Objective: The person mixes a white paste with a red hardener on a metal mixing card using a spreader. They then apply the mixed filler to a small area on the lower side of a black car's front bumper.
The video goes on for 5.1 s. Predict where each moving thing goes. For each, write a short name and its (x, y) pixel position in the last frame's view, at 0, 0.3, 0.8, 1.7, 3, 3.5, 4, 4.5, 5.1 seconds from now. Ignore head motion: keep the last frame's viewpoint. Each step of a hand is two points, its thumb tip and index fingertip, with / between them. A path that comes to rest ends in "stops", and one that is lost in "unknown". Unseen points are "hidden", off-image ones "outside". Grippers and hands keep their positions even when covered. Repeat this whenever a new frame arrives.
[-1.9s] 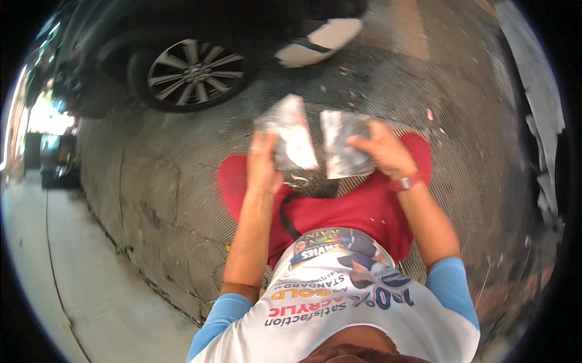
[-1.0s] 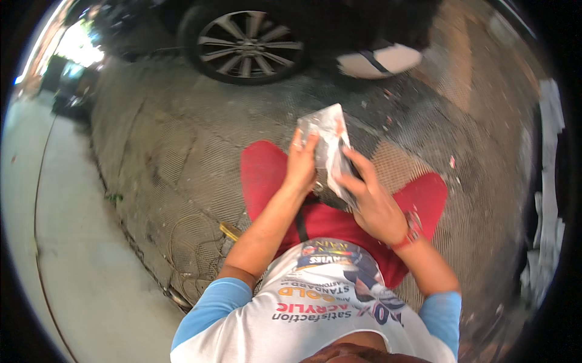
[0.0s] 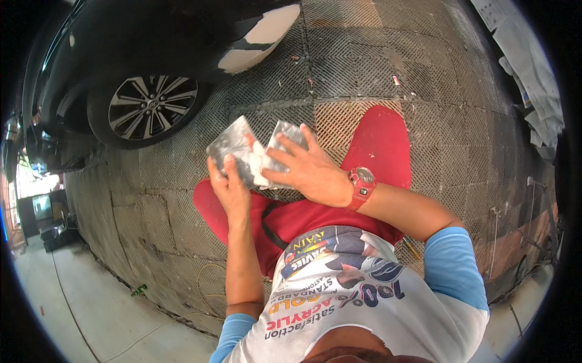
metal mixing card with filler: (239, 152) (234, 147) (239, 144) (237, 159) (239, 152) (261, 162) (237, 148) (265, 155) (252, 151)
metal filler spreader: (284, 152) (263, 179) (287, 153) (290, 160) (284, 159) (278, 132) (300, 149) (293, 112) (287, 132)
left hand: (229, 158)/(224, 146) (225, 158)/(225, 146) (221, 148)/(217, 137) (222, 162)/(217, 153) (231, 156)/(226, 145) (243, 157)/(243, 145) (222, 154)/(223, 142) (243, 155)/(241, 139) (240, 153)/(236, 140)
right hand: (293, 173)/(267, 168) (283, 185)/(259, 175) (290, 161)/(276, 140) (296, 182)/(271, 179) (300, 175)/(271, 172) (304, 150)/(280, 132) (304, 147)/(292, 132) (304, 141)/(278, 126) (304, 151)/(280, 139)

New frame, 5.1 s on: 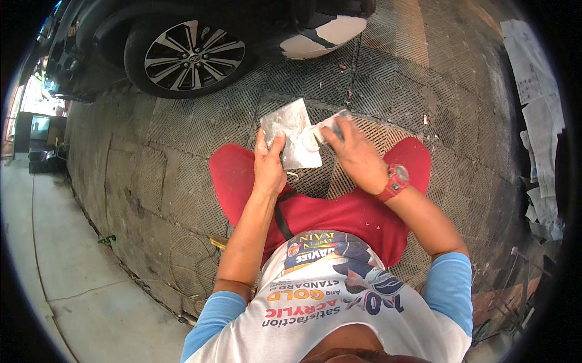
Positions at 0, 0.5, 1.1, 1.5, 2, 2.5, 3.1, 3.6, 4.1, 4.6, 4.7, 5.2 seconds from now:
metal mixing card with filler: (291, 134) (284, 127) (271, 133) (293, 137) (303, 144) (288, 126) (280, 127) (296, 140) (274, 132) (285, 130) (278, 134) (283, 130)
metal filler spreader: (333, 128) (325, 144) (309, 159) (326, 143) (347, 121) (319, 145) (327, 172) (349, 133) (312, 159) (339, 136) (332, 144) (328, 138)
left hand: (280, 131)/(279, 119) (273, 128)/(270, 116) (260, 130)/(256, 118) (281, 134)/(280, 121) (285, 135)/(279, 122) (277, 127)/(277, 115) (269, 128)/(264, 115) (287, 137)/(286, 122) (265, 131)/(263, 121) (274, 132)/(267, 120) (269, 133)/(264, 121) (280, 133)/(270, 116)
right hand: (340, 151)/(324, 132) (340, 168)/(318, 145) (326, 178)/(297, 166) (332, 155)/(320, 125) (344, 150)/(322, 130) (329, 167)/(313, 148) (330, 166)/(318, 149) (351, 147)/(345, 124) (326, 182)/(298, 172) (343, 157)/(318, 141) (336, 165)/(311, 149) (323, 164)/(310, 148)

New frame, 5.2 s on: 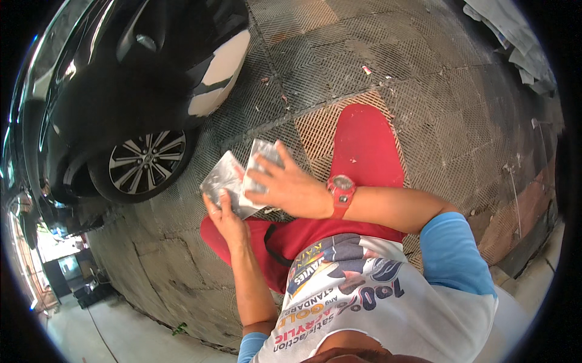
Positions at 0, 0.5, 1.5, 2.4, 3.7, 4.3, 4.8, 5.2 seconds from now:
metal mixing card with filler: (228, 185) (230, 176) (236, 168) (230, 170) (216, 190) (237, 189) (222, 197) (236, 189)
metal filler spreader: (261, 171) (271, 155) (284, 133) (283, 134) (285, 201) (277, 152) (261, 193) (259, 155)
left hand: (224, 191)/(213, 180) (219, 179)/(211, 165) (221, 170)/(220, 157) (222, 171)/(209, 159) (209, 195)/(197, 186) (223, 191)/(219, 179) (212, 201)/(210, 194) (226, 195)/(220, 185)
right hand: (272, 195)/(251, 190) (279, 176)/(258, 164) (298, 151)/(285, 135) (288, 167)/(270, 156) (284, 192)/(264, 180) (289, 162)/(274, 150) (277, 215)/(255, 219) (284, 172)/(253, 171)

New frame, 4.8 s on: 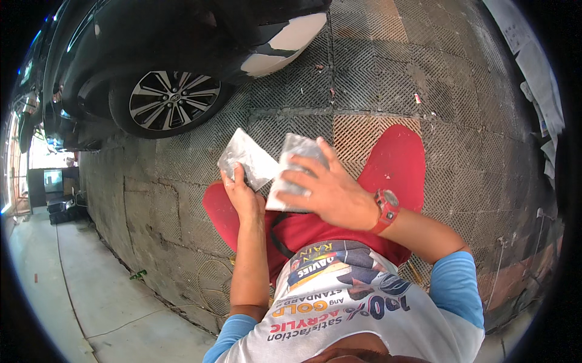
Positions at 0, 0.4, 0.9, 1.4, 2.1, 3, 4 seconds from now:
metal mixing card with filler: (246, 161) (266, 158) (257, 159) (275, 161) (266, 146) (265, 148) (273, 156)
metal filler spreader: (298, 172) (307, 134) (305, 164) (313, 141) (297, 171) (287, 169) (330, 165)
left hand: (236, 161)/(235, 153) (254, 160)/(250, 148) (247, 161)/(242, 151) (261, 159)/(265, 144) (257, 150)/(253, 139) (259, 151)/(258, 138) (261, 155)/(263, 139)
right hand: (304, 200)/(282, 196) (324, 161)/(296, 147) (314, 188)/(289, 183) (328, 157)/(307, 137) (318, 188)/(295, 167) (300, 195)/(281, 180) (331, 161)/(324, 137)

